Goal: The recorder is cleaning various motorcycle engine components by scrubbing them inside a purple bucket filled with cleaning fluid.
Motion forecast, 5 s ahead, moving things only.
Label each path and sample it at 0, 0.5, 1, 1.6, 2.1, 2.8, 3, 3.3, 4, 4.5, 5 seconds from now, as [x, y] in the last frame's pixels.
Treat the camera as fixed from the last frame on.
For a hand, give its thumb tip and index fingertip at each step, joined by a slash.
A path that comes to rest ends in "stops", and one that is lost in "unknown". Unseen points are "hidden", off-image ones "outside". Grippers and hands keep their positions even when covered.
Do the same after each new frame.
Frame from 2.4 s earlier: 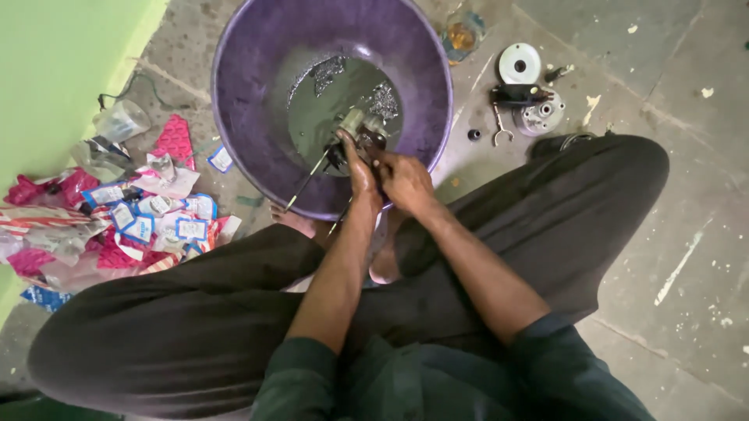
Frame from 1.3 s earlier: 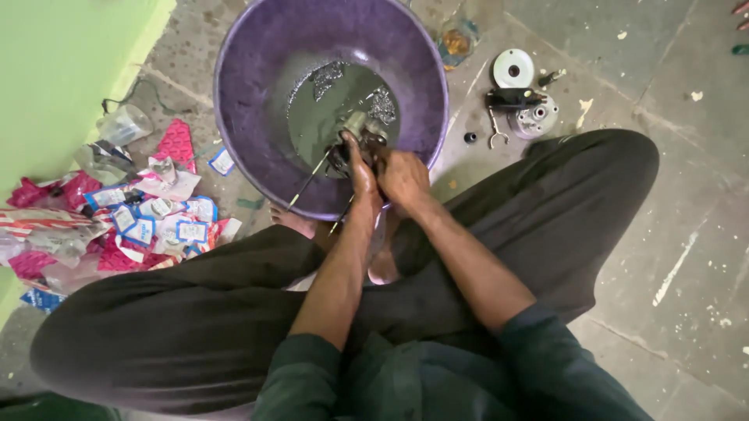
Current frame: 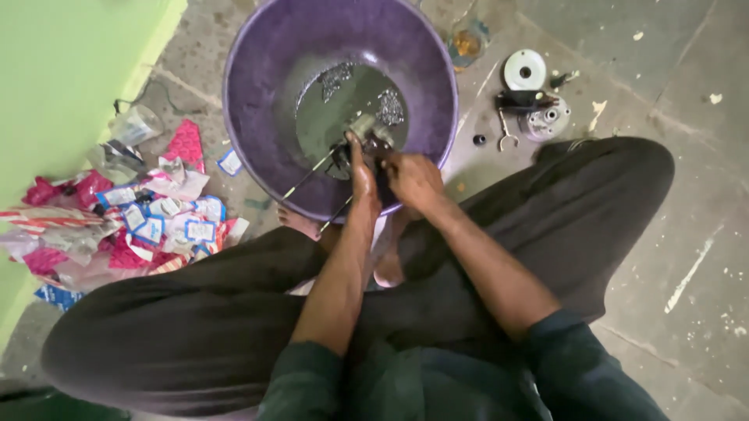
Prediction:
metal motor housing with two long bolts: [365, 140] [358, 140] [361, 140] [365, 136] [364, 133] [343, 131] [351, 135] [350, 142] [345, 130] stops
yellow-handled scraper knife: hidden [382, 147] [373, 120] [392, 117] [393, 121] [392, 130] [392, 122] [402, 120] [387, 157] [357, 148] [357, 152]
left hand: [348, 137]/[371, 131] [333, 112]/[342, 123] [337, 110]/[342, 129] [365, 109]/[356, 125] [363, 107]/[356, 121] [338, 130]/[324, 122] [341, 136]/[326, 131] [342, 143]/[334, 137] [341, 126]/[334, 128] [340, 138]/[340, 127] [341, 140]/[342, 128]
right hand: [383, 169]/[369, 153] [384, 150]/[381, 139] [376, 122]/[377, 108] [401, 122]/[392, 112] [397, 126]/[393, 113] [393, 140]/[388, 124] [394, 133]/[390, 114] [402, 131]/[401, 111] [397, 167]/[384, 142] [371, 161]/[352, 137] [373, 167]/[354, 140]

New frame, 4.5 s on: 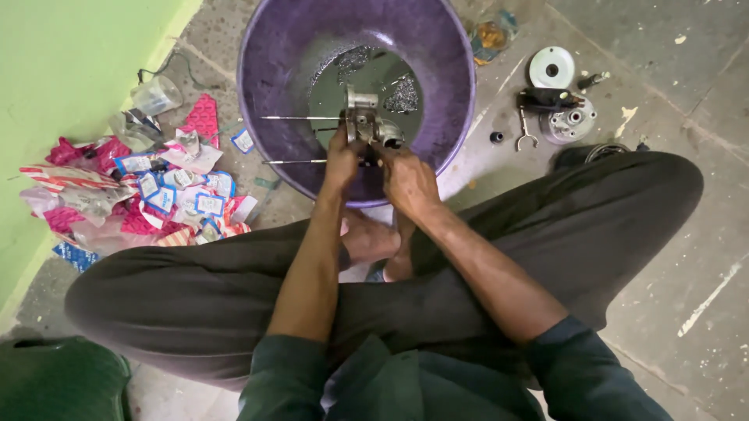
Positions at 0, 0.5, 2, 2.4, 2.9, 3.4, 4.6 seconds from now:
metal motor housing with two long bolts: [366, 123] [368, 128] [369, 133] [371, 135] [379, 137] [377, 134] [394, 114]
yellow-handled scraper knife: [378, 152] [378, 156] [382, 160] [381, 158] [386, 156] [387, 157] [400, 137]
left hand: [363, 139]/[364, 127] [363, 141]/[365, 129] [363, 145]/[365, 132] [345, 108]/[382, 123] [353, 116]/[379, 121] [349, 113]/[379, 123] [346, 97]/[389, 98]
right hand: [391, 166]/[374, 141] [393, 172]/[375, 144] [385, 166]/[375, 146] [382, 164]/[372, 152] [394, 176]/[393, 174] [397, 173]/[388, 148] [409, 149]/[399, 129]

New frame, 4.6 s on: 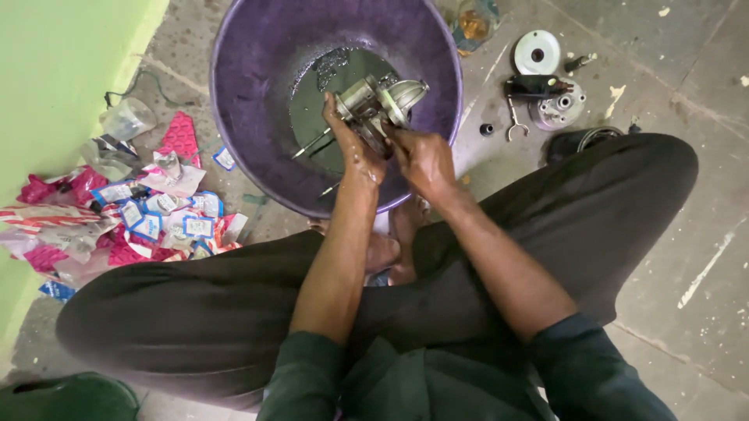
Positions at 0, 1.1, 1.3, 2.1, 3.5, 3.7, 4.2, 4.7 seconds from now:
metal motor housing with two long bolts: [377, 108] [376, 100] [376, 95] [380, 87] stops
yellow-handled scraper knife: [385, 131] [385, 128] [392, 122] [399, 108] [406, 113] [403, 113] [407, 116] [400, 122]
left hand: [326, 95]/[370, 92] [328, 99]/[366, 96] [326, 102]/[363, 89] [333, 104]/[370, 84] [330, 94]/[380, 81] stops
right hand: [396, 142]/[384, 122] [394, 139]/[387, 121] [398, 136]/[393, 121] [408, 118]/[412, 115] [412, 120]/[413, 115] [413, 118]/[415, 114] [410, 119]/[412, 116] [409, 124]/[409, 118]

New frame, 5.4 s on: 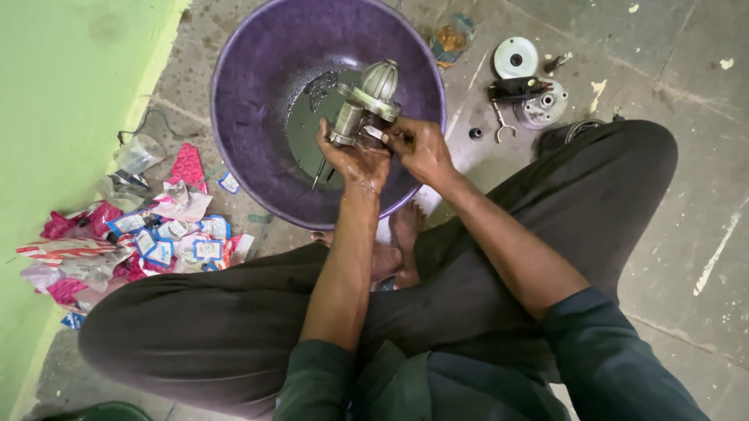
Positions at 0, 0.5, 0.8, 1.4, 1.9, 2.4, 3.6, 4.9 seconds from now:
metal motor housing with two long bolts: [364, 108] [358, 106] [365, 107] [374, 111] [366, 111] [362, 111] [362, 114] [359, 126]
left hand: [319, 121]/[354, 100] [311, 122]/[351, 100] [316, 117]/[360, 102] [325, 107]/[370, 101] [315, 112]/[360, 100] [310, 114]/[359, 98] [310, 117]/[355, 100] [307, 125]/[356, 111]
right hand: [387, 138]/[388, 133] [382, 135]/[385, 130] [385, 136]/[387, 134] [398, 138]/[401, 133] [392, 143]/[397, 132] [393, 156]/[380, 139] stops

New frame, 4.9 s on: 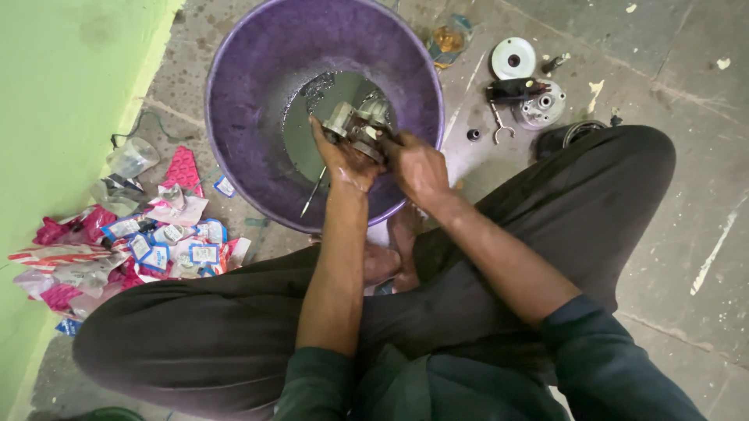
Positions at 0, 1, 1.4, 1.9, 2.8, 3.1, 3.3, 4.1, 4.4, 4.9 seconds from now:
metal motor housing with two long bolts: [359, 124] [362, 139] [360, 130] [333, 145] [330, 147] [327, 136] [324, 131] [333, 132] [336, 132] [330, 139]
yellow-handled scraper knife: [378, 138] [385, 165] [391, 171] [377, 161] [371, 161] stops
steel wool scrubber: [377, 103] [377, 103] [377, 103] [377, 103] [351, 145] [333, 141] [337, 129] stops
left hand: [307, 123]/[356, 109] [318, 125]/[357, 118] [313, 115]/[365, 114] [334, 147]/[318, 147] [321, 159]/[306, 144] [327, 153]/[312, 122] [349, 167]/[316, 118] [358, 166]/[329, 139] [357, 171]/[330, 139] [355, 170]/[324, 139]
right hand: [395, 157]/[381, 140] [391, 170]/[382, 160] [391, 170]/[386, 161] [401, 164]/[381, 152] [378, 150]/[374, 128] [355, 146]/[347, 118] [357, 126]/[350, 108] [356, 134]/[360, 115] [357, 129]/[356, 122] [356, 137]/[360, 120]

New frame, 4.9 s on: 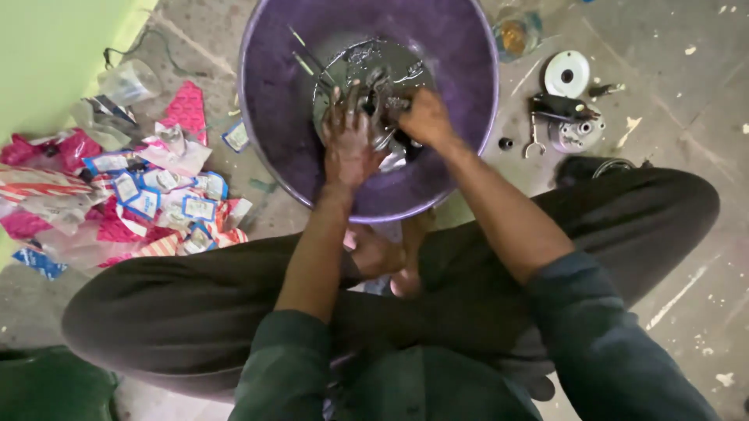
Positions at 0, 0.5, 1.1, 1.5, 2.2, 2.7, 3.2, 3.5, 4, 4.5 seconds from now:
steel wool scrubber: [397, 106] [402, 98] [416, 88] [422, 137] [432, 91] [404, 82] [418, 74] [413, 71] [417, 75] [422, 73]
left hand: [388, 148]/[363, 108] [387, 151]/[366, 104] [382, 145]/[364, 107] [384, 143]/[362, 104] [384, 143]/[363, 100] [391, 136]/[368, 90] [387, 125]/[363, 91] [396, 135]/[366, 88] [400, 128]/[368, 82] [397, 135]/[368, 91]
right hand: [395, 113]/[402, 97] [397, 111]/[397, 89] [405, 103]/[424, 71] [416, 155]/[399, 138] [418, 101]/[429, 82] [392, 89]/[391, 75] [391, 81]/[398, 72] [402, 90]/[393, 73] [399, 78]/[398, 68] [399, 80]/[407, 72]

